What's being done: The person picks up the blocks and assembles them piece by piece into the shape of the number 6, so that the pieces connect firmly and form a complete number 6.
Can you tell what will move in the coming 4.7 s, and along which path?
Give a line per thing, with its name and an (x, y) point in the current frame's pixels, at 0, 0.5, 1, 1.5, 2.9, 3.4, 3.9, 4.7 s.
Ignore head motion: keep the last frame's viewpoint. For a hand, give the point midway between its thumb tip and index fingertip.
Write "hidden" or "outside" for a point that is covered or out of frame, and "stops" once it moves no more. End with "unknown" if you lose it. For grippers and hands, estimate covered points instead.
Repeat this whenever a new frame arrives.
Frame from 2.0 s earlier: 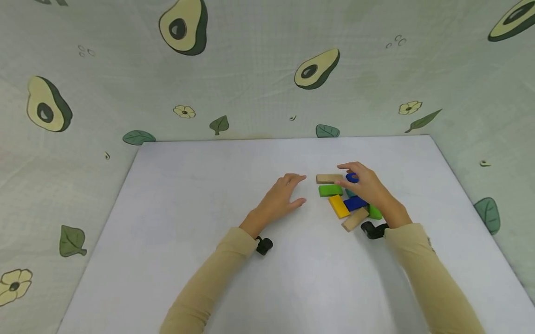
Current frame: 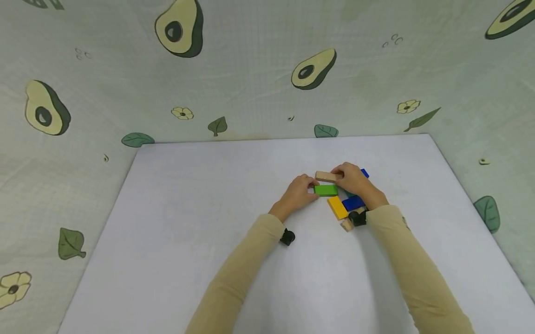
natural wood block: (329, 176) (331, 170) (327, 169) (315, 171) (282, 174) (272, 175) (267, 174) (267, 176)
green block: (326, 190) (319, 186) (304, 184) (287, 184) (255, 191) stops
left hand: (321, 191) (314, 188) (300, 188) (283, 189) (251, 198) stops
right hand: (338, 176) (341, 172) (336, 171) (326, 173) (290, 175) (280, 174) (274, 173) (273, 171)

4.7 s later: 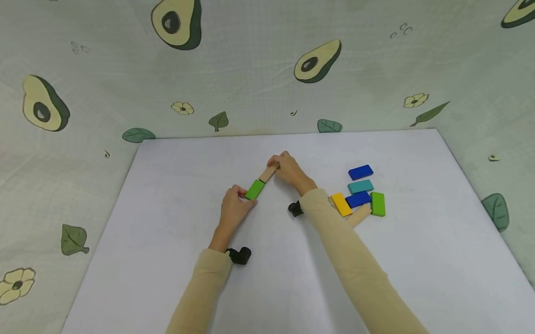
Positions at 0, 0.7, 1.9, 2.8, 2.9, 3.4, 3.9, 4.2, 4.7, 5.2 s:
right hand: (275, 168) (275, 165) (274, 164) (274, 165) (274, 165) (274, 165) (279, 163) (287, 168) (315, 184) (337, 198)

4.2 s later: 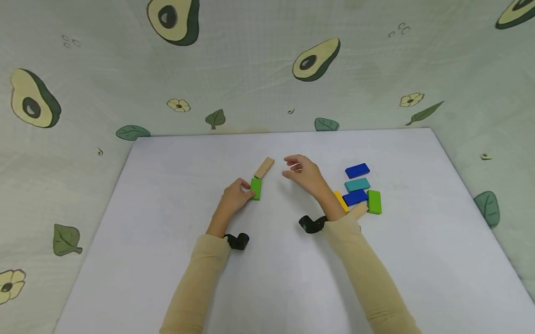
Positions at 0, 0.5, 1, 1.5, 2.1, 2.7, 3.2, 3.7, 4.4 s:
yellow block: (341, 201) (341, 201) (341, 201) (338, 202) (337, 203) (337, 203) (336, 202) (335, 202) (318, 207)
right hand: (285, 166) (313, 182) (335, 197) (344, 203) (343, 204) (343, 204) (341, 205) (340, 205) (322, 210)

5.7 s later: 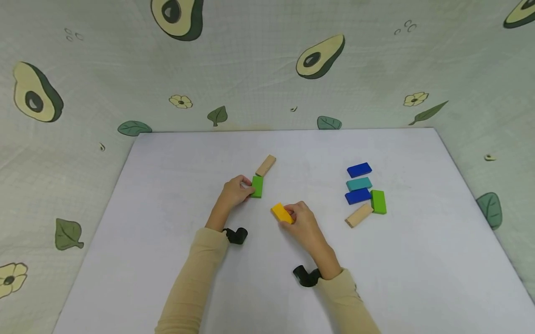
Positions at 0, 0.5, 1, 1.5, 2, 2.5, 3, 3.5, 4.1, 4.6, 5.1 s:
yellow block: (283, 214) (275, 215) (265, 214) (260, 212) stops
left hand: (253, 189) (253, 189) (253, 188) (253, 188) (253, 188) (253, 189) (253, 189) (253, 189) (253, 189) (251, 191) (252, 199)
right hand: (284, 218) (277, 219) (268, 215) (263, 212) stops

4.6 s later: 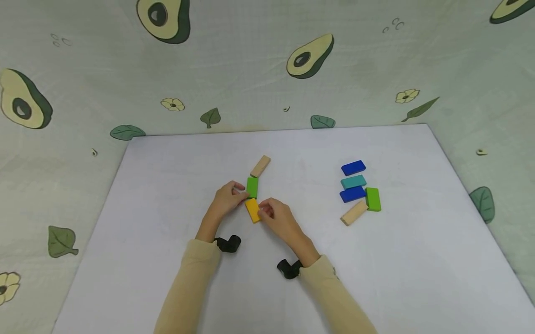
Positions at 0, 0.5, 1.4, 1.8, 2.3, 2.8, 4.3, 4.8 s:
left hand: (245, 193) (246, 200) (248, 210) stops
right hand: (260, 211) (281, 210) (329, 209) (351, 208) (363, 213) stops

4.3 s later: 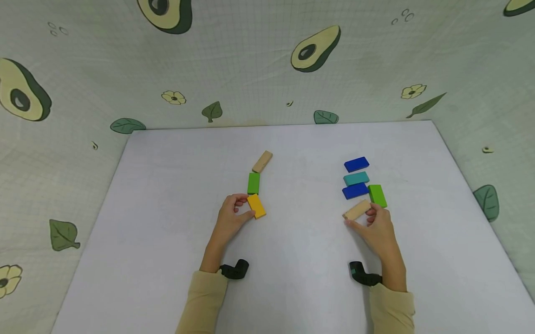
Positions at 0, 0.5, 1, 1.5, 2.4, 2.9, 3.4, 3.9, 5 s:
natural wood block: (357, 211) (356, 211) (349, 211) (338, 212) (302, 218) (291, 220) (284, 223) (273, 229) (266, 232)
right hand: (365, 214) (364, 214) (356, 215) (345, 215) (307, 221) (295, 220) (289, 223) (281, 234) (275, 239)

